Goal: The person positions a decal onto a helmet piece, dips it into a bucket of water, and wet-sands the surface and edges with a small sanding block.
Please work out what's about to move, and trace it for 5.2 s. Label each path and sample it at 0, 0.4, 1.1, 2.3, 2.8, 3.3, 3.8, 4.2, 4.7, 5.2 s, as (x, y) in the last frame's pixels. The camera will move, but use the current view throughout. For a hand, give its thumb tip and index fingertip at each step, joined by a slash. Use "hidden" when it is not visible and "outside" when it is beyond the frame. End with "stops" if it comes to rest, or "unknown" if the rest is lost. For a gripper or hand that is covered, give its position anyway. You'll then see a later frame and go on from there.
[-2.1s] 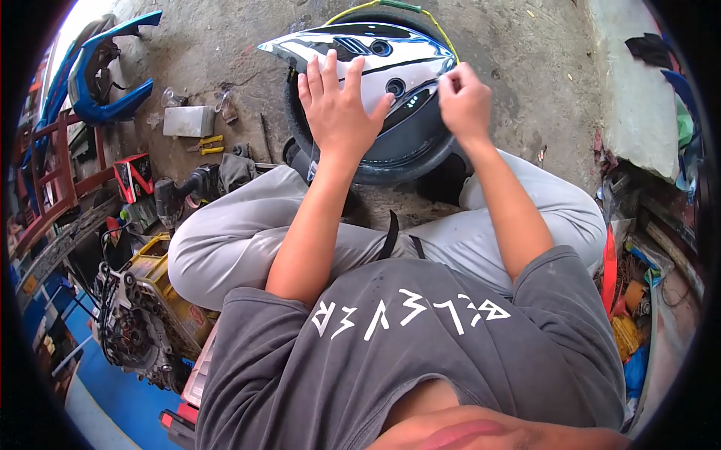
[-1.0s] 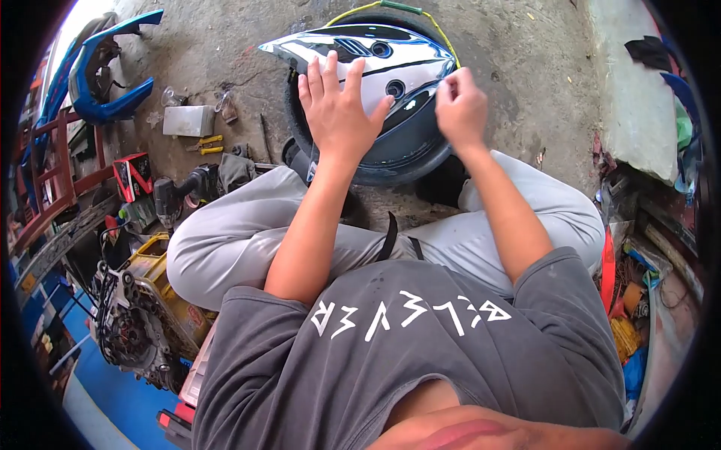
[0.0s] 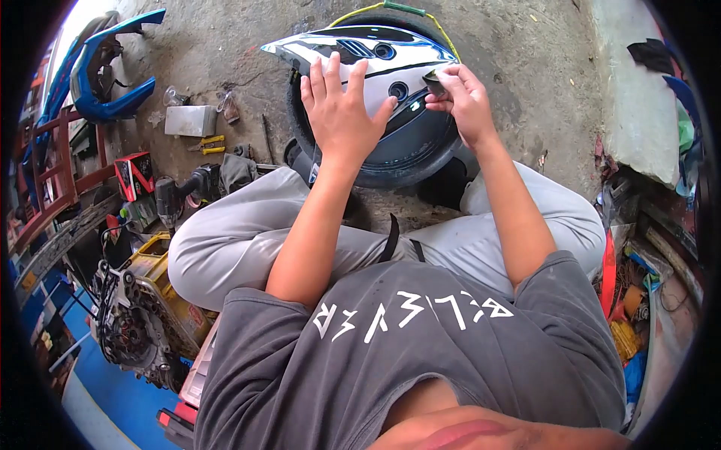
small dark sanding block: (434, 83) (444, 81) (413, 107) (446, 91) (419, 104) (404, 109) (447, 88) (449, 92) (418, 103) (423, 100)
right hand: (438, 75)/(436, 75) (431, 78)/(435, 68) (411, 114)/(412, 108) (437, 92)/(440, 90) (414, 106)/(417, 103) (403, 118)/(405, 113) (440, 87)/(441, 80) (442, 88)/(446, 91) (414, 106)/(417, 95) (419, 99)/(425, 97)

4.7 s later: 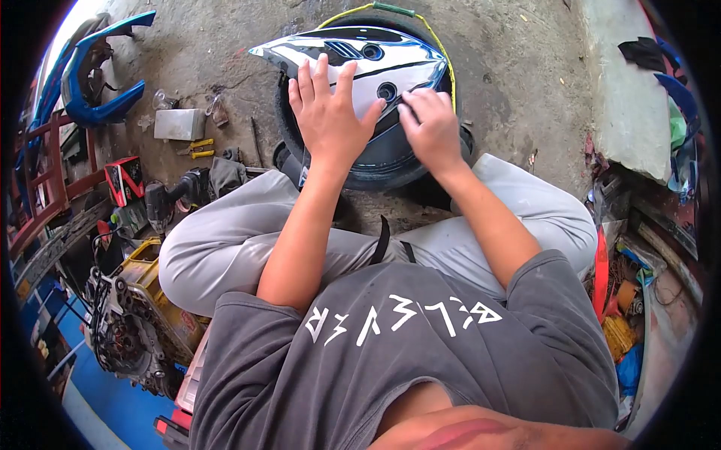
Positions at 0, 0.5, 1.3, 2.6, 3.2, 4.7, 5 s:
small dark sanding block: (407, 105) (411, 101) (442, 87) (401, 109) (428, 92) (386, 110) (406, 100)
right hand: (403, 107)/(406, 96) (408, 101)/(414, 98) (435, 84)/(436, 86) (400, 108)/(402, 109) (427, 90)/(426, 89) (391, 121)/(386, 106) (407, 106)/(402, 90)

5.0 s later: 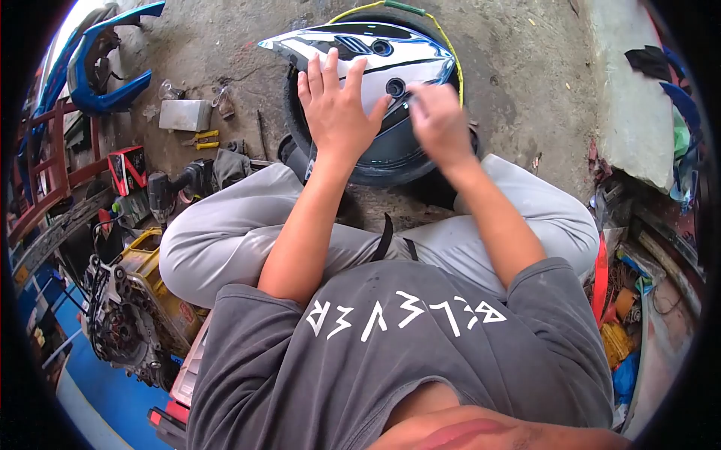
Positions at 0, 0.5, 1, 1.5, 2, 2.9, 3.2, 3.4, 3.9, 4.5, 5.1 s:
small dark sanding block: (415, 97) (413, 101) (442, 84) (426, 93) (413, 98) (445, 84) (410, 102) (421, 99) (389, 123) (442, 88) (395, 120)
right hand: (415, 103)/(411, 87) (409, 104)/(409, 88) (433, 87)/(443, 79) (422, 94)/(426, 86) (411, 101)/(415, 87) (439, 85)/(444, 86) (406, 105)/(412, 103) (417, 98)/(421, 96) (393, 128)/(392, 125) (436, 88)/(439, 86) (396, 128)/(397, 125)

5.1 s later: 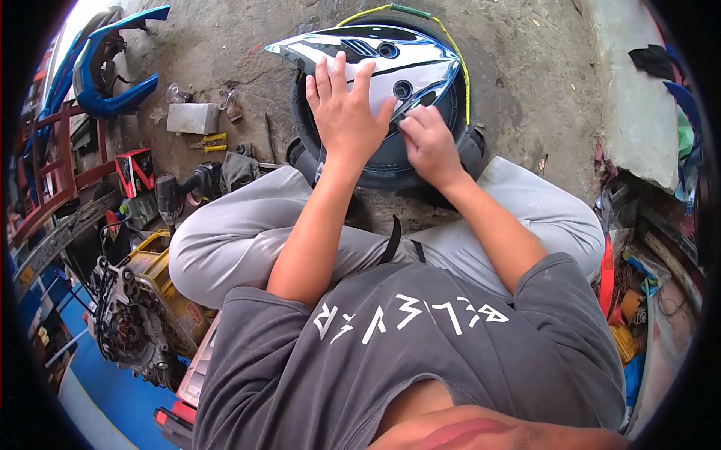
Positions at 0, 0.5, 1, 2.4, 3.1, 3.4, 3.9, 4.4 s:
small dark sanding block: (403, 124) (439, 97) (438, 102) (448, 97) (450, 93) (442, 99) (429, 107) (410, 118)
right hand: (405, 132)/(405, 129) (438, 98)/(439, 94) (434, 101)/(438, 98) (442, 98)/(445, 93) (442, 94)/(444, 88) (437, 99)/(437, 92) (426, 108)/(428, 103) (409, 123)/(409, 117)

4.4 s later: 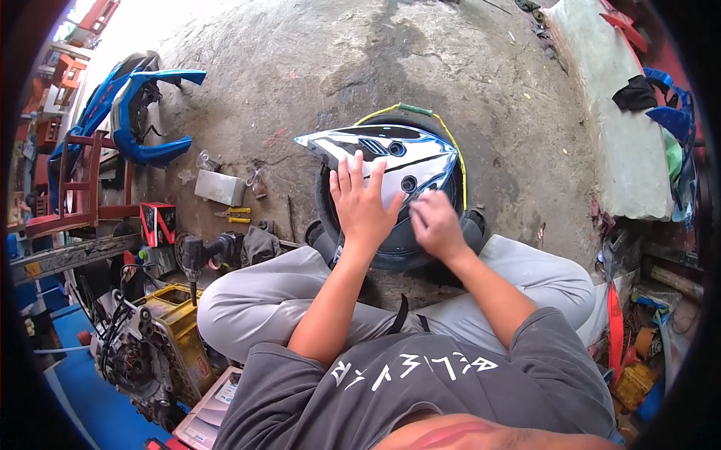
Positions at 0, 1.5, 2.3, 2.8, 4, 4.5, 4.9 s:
small dark sanding block: (415, 208) (413, 215) (414, 210) (426, 201) (432, 193) (426, 199) (423, 202)
right hand: (414, 213)/(414, 207) (413, 221)/(416, 220) (414, 213)/(417, 212) (424, 203)/(425, 199) (430, 194)/(430, 189) (425, 202)/(425, 197) (423, 206)/(423, 200)

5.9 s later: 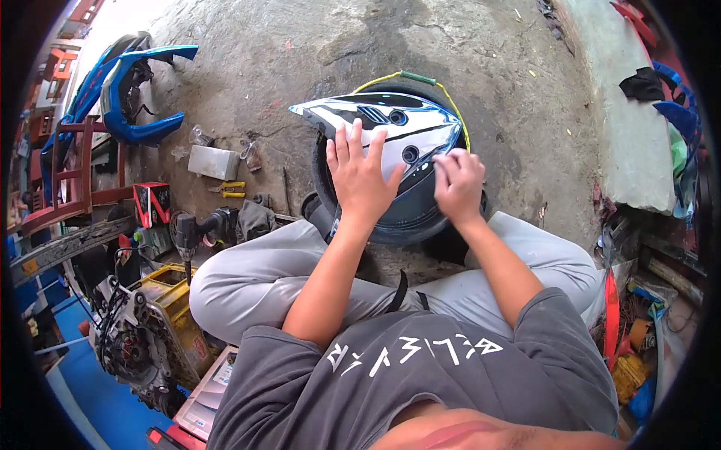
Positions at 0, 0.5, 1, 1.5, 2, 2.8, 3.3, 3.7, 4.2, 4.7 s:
small dark sanding block: (439, 163) (436, 168) (412, 187) (430, 171) (451, 159) (445, 158) (426, 170) (419, 177) (427, 174) (439, 164)
right hand: (438, 168)/(436, 159) (434, 170)/(437, 166) (413, 194)/(417, 192) (428, 175)/(429, 171) (443, 158)/(445, 157) (443, 157)/(444, 157) (425, 176)/(427, 163) (418, 186)/(418, 176) (424, 177)/(424, 170) (435, 168)/(435, 158)

